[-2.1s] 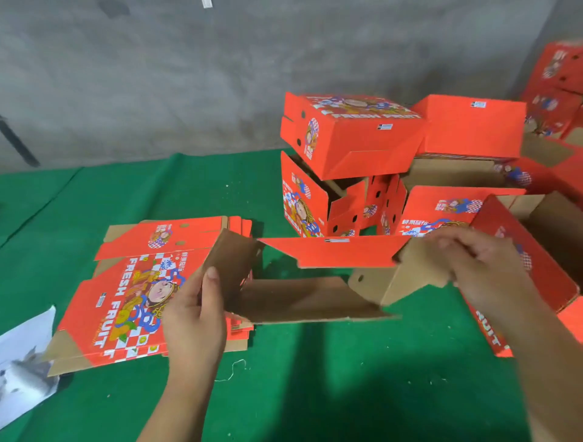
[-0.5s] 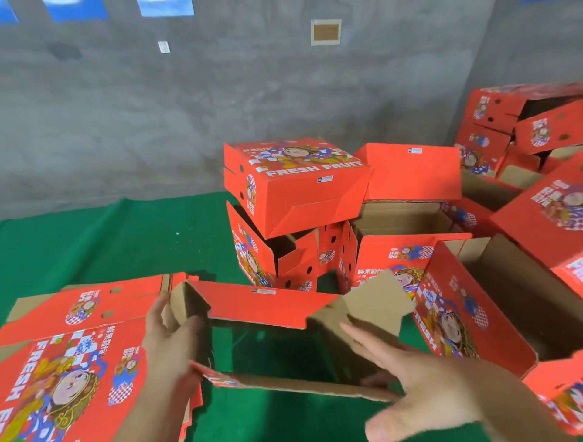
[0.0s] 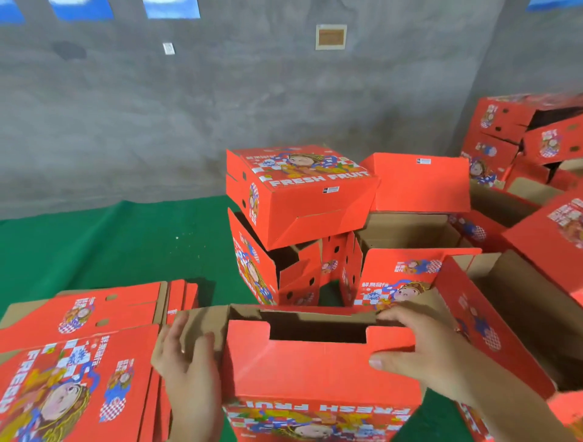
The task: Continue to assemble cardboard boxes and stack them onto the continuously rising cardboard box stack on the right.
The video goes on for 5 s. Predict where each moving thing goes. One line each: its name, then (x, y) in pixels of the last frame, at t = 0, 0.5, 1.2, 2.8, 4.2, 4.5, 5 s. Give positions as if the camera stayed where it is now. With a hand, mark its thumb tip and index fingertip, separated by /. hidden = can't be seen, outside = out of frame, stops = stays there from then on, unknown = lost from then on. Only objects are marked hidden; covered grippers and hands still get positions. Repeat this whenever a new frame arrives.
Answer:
red Fresh Fruit cardboard box: (314, 369) (312, 359) (316, 359) (318, 397) (374, 307) (379, 253) (336, 158)
left hand: (209, 336)/(193, 311) (234, 353)/(217, 303) (260, 361)/(257, 326) (302, 386)/(276, 345) (322, 360)/(300, 327) (318, 287)/(313, 269) (303, 197)/(260, 169)
right hand: (363, 378)/(366, 336) (328, 353)/(331, 292) (334, 381)/(349, 312) (341, 388)/(375, 322) (516, 362)/(479, 347) outside/(524, 298) (391, 185)/(437, 159)

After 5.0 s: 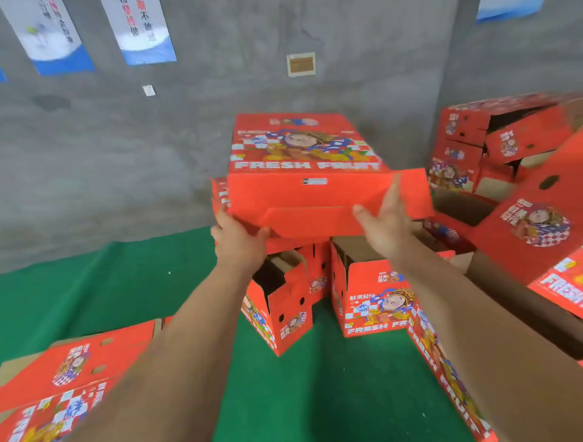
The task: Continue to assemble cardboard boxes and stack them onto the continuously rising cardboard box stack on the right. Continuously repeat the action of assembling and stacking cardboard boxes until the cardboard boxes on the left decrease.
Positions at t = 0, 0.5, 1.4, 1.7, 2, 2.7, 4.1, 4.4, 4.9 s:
red Fresh Fruit cardboard box: (314, 178) (338, 152) stops
red Fresh Fruit cardboard box: (64, 383) (64, 383) outside outside outside outside outside outside outside
left hand: (277, 225)/(236, 203) (308, 244)/(307, 232) outside outside outside outside outside outside outside
right hand: (356, 205)/(394, 176) (326, 240)/(332, 213) outside outside outside outside outside outside outside

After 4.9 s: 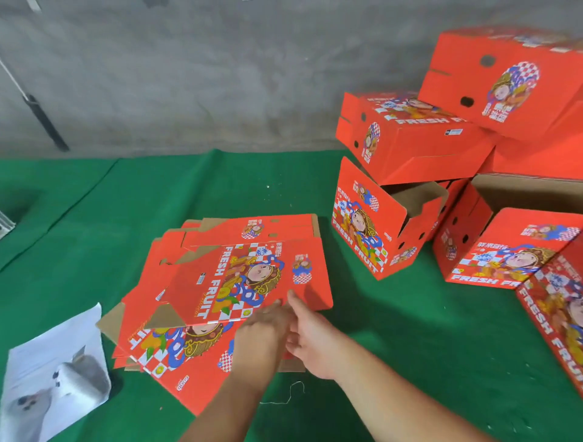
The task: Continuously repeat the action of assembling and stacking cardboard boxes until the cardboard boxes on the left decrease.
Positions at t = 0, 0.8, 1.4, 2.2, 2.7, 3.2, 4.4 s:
red Fresh Fruit cardboard box: (248, 272) (292, 259) (336, 241) (428, 289) (452, 307) (453, 302) (459, 302)
red Fresh Fruit cardboard box: (182, 344) (184, 321) (204, 304) (254, 298) stops
left hand: (287, 344)/(294, 320) (270, 307)/(259, 312) (300, 274)/(294, 261) (377, 300)/(353, 257) (390, 316)/(374, 292) (378, 278)/(347, 250) (401, 255)/(390, 212)
right hand: (283, 295)/(272, 308) (323, 334)/(319, 336) (380, 279)/(372, 279) (564, 273)/(567, 265) (512, 283)/(507, 244) (533, 274)/(576, 242) (503, 319)/(493, 286)

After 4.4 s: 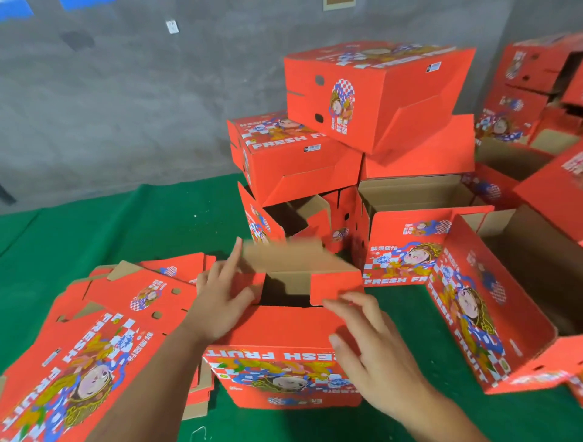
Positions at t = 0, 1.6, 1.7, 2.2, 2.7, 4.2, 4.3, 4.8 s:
red Fresh Fruit cardboard box: (287, 328) (406, 284) (407, 271) (441, 191) (465, 143) stops
red Fresh Fruit cardboard box: (91, 360) (91, 360) (91, 360) (91, 360) (91, 360) (87, 358) (80, 358) (75, 327)
left hand: (254, 282)/(243, 239) (321, 312)/(322, 261) (335, 307)/(333, 268) (378, 284)/(337, 215) (436, 212)/(432, 191) outside/(116, 398) (106, 441)/(116, 394) (131, 358)/(146, 335)
right hand: (333, 338)/(324, 304) (492, 325)/(486, 288) (516, 334)/(514, 277) (546, 273)/outside (429, 212)/(453, 170) (168, 413)/(164, 402) (168, 408)/(167, 396) (173, 387)/(159, 363)

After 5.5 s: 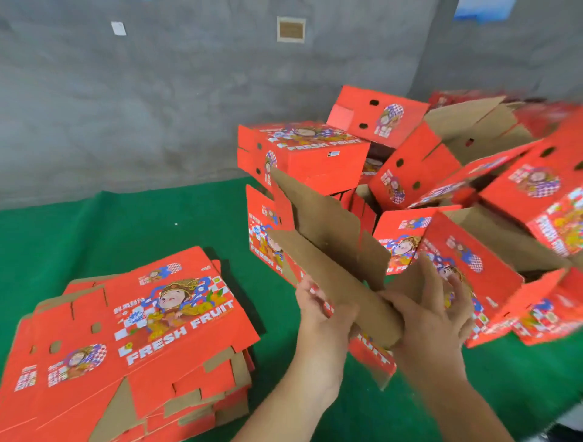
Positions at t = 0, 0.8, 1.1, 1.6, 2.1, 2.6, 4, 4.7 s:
red Fresh Fruit cardboard box: (337, 269) (420, 258) (447, 242) outside (522, 234) outside outside outside
left hand: (355, 306)/(334, 271) (306, 317)/(293, 302) (301, 293)/(305, 278) (329, 245)/(326, 237) (287, 256)/(235, 252) (310, 265)/(287, 251) (377, 265)/(352, 253) (342, 264)/(306, 253)
right hand: (383, 341)/(371, 305) (421, 286)/(420, 283) (396, 296)/(427, 291) (393, 220)/(396, 203) (409, 225)/(402, 223) (406, 221)/(393, 203) (358, 296)/(361, 250) (464, 272)/(447, 233)

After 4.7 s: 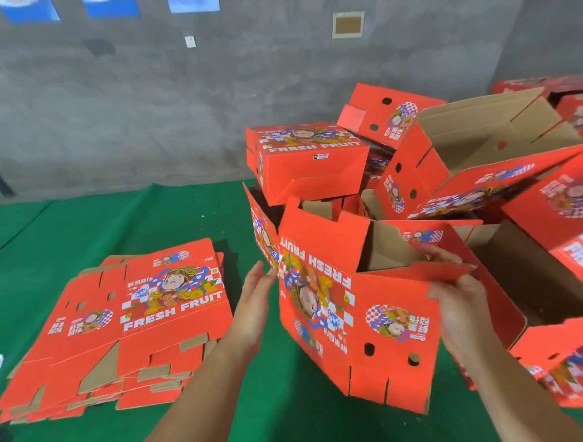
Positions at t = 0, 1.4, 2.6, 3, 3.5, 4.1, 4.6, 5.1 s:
red Fresh Fruit cardboard box: (360, 301) (306, 306) (305, 296) (304, 292) (302, 287) (302, 285) (306, 293) (320, 309)
left hand: (276, 270)/(264, 256) (211, 277)/(218, 283) (232, 288)/(238, 275) (230, 288)/(231, 264) (257, 286)/(263, 264) (273, 261)/(264, 243) (291, 272)/(270, 248) (249, 265)/(265, 278)
right hand: (426, 299)/(417, 252) (366, 253)/(357, 252) (315, 280)/(310, 245) (339, 267)/(337, 246) (319, 268)/(317, 229) (344, 280)/(338, 251) (327, 267)/(345, 233) (369, 251)/(369, 253)

